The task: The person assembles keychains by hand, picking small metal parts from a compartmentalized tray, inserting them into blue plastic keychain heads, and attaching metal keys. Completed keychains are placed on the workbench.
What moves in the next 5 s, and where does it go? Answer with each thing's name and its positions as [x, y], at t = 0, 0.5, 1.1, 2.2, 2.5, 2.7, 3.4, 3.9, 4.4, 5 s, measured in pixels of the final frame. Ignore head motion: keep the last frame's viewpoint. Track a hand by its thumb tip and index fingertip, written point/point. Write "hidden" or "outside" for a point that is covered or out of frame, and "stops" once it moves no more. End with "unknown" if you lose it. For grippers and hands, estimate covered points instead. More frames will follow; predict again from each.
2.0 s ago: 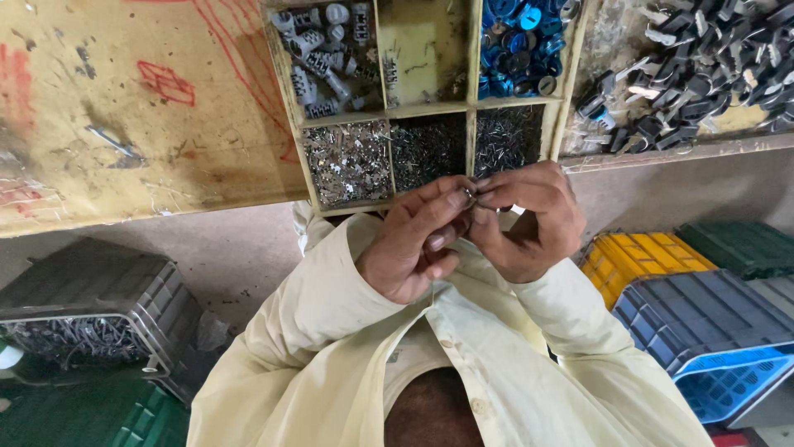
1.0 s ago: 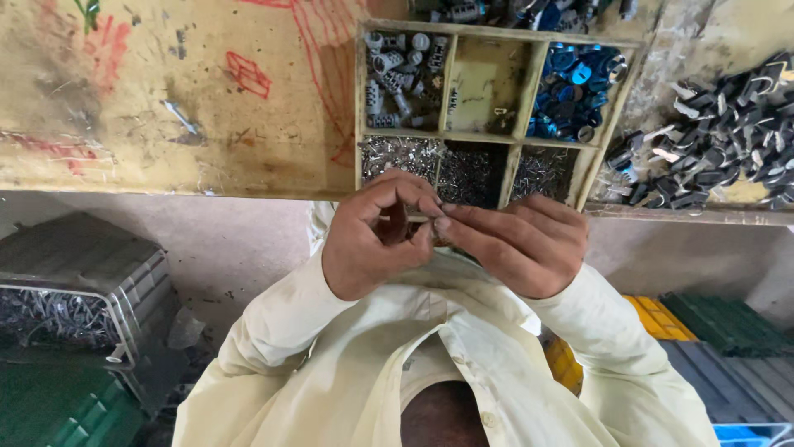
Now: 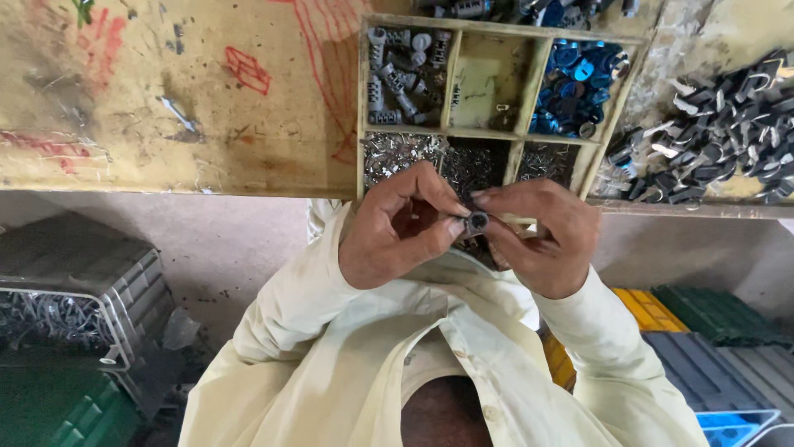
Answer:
black keys on a ring with a blue-capped lock cylinder: [624, 151] [624, 151] [624, 151] [624, 151] [624, 151] [624, 151] [598, 195] [521, 191] [486, 213] hidden
gray lock cylinder: [474, 222] [468, 221] [517, 240] [493, 208] [496, 216] [498, 254] [500, 230] [477, 227] [460, 250] hidden
blue metal cap: hidden hidden hidden [505, 203] [505, 217] [507, 258] [512, 234] [486, 226] [471, 252] hidden
left hand: [451, 230]/[446, 216] [458, 235]/[444, 217] [492, 258]/[502, 231] [483, 226]/[498, 193] [491, 227]/[509, 199] [492, 273]/[511, 246] [499, 243]/[516, 218] [466, 227]/[482, 215] [445, 267]/[445, 241] [416, 191]/[407, 183]
right hand: [480, 215]/[496, 196] [477, 214]/[490, 211] [497, 235]/[523, 224] [520, 214]/[531, 203] [515, 226]/[519, 218] [514, 252]/[515, 244] [623, 240]/[642, 209] [529, 229]/[554, 216] [502, 257]/[512, 229] [490, 181]/[496, 167]

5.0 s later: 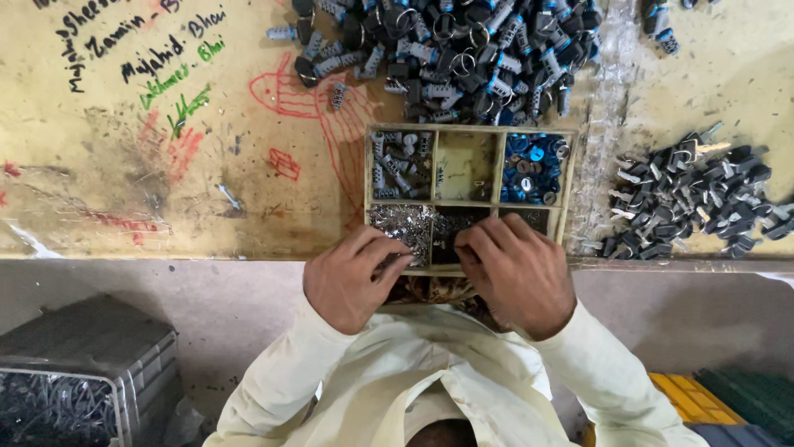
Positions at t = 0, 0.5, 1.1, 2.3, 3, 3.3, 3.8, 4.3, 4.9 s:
tiny silver metal part: hidden [412, 260] [454, 266] [456, 265] [460, 279] [460, 266] [482, 270] [478, 260] [471, 271]
left hand: [407, 260]/[400, 254] [407, 264]/[393, 257] [447, 269]/[450, 258] [443, 281]/[450, 261] [450, 290]/[456, 277] [448, 280]/[451, 266] [465, 278]/[477, 268] [463, 267]/[475, 258] [459, 278]/[474, 272]
right hand: [465, 251]/[468, 239] [459, 272]/[460, 258] [466, 270]/[473, 259] [470, 273]/[480, 265] [499, 263]/[508, 257] [508, 257]/[516, 245] [492, 273]/[502, 266] [485, 273]/[496, 264] [472, 279]/[479, 269]

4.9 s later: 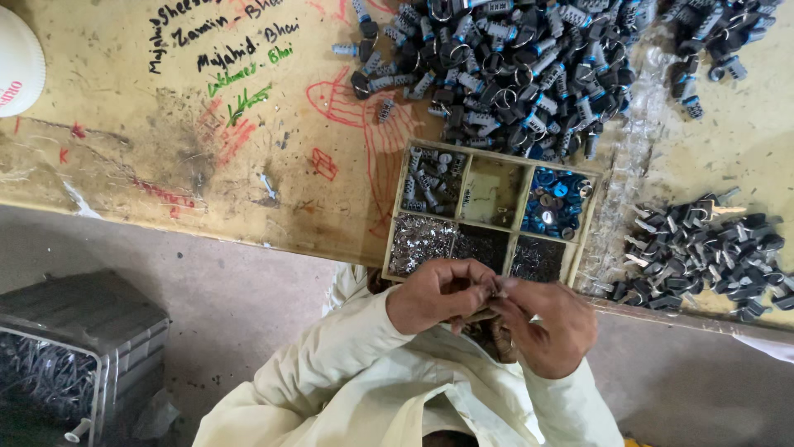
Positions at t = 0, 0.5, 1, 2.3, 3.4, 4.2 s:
gray lock cylinder: hidden hidden hidden [503, 273] [500, 288] [485, 279]
tiny silver metal part: [495, 289] [455, 284] [444, 285] hidden hidden hidden
left hand: [482, 294]/[496, 292] [449, 291]/[459, 289] [437, 290]/[439, 283] [485, 298]/[490, 274] [487, 300]/[498, 280] [474, 287]/[487, 272]
right hand: [494, 297]/[505, 287] [473, 305]/[470, 286] [424, 192]/[430, 168] [496, 279]/[517, 271] [559, 225]/[570, 217] [506, 290]/[507, 264]

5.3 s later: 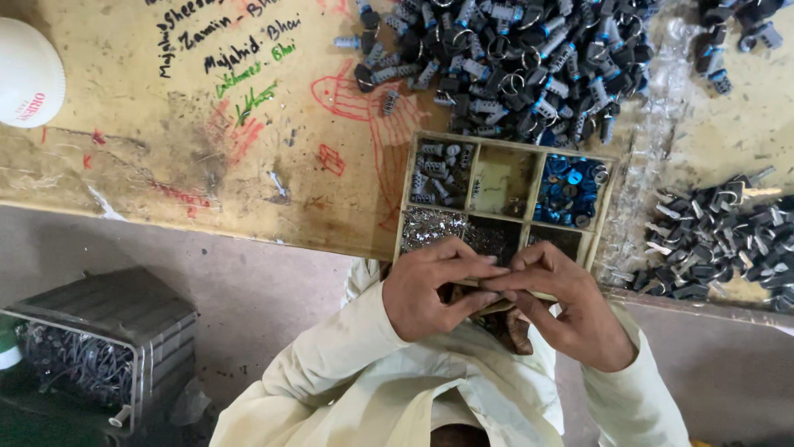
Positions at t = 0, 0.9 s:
left hand: [488, 300]/[496, 268] [499, 308]/[509, 282]
right hand: [515, 299]/[496, 284] [624, 260]/[633, 253]

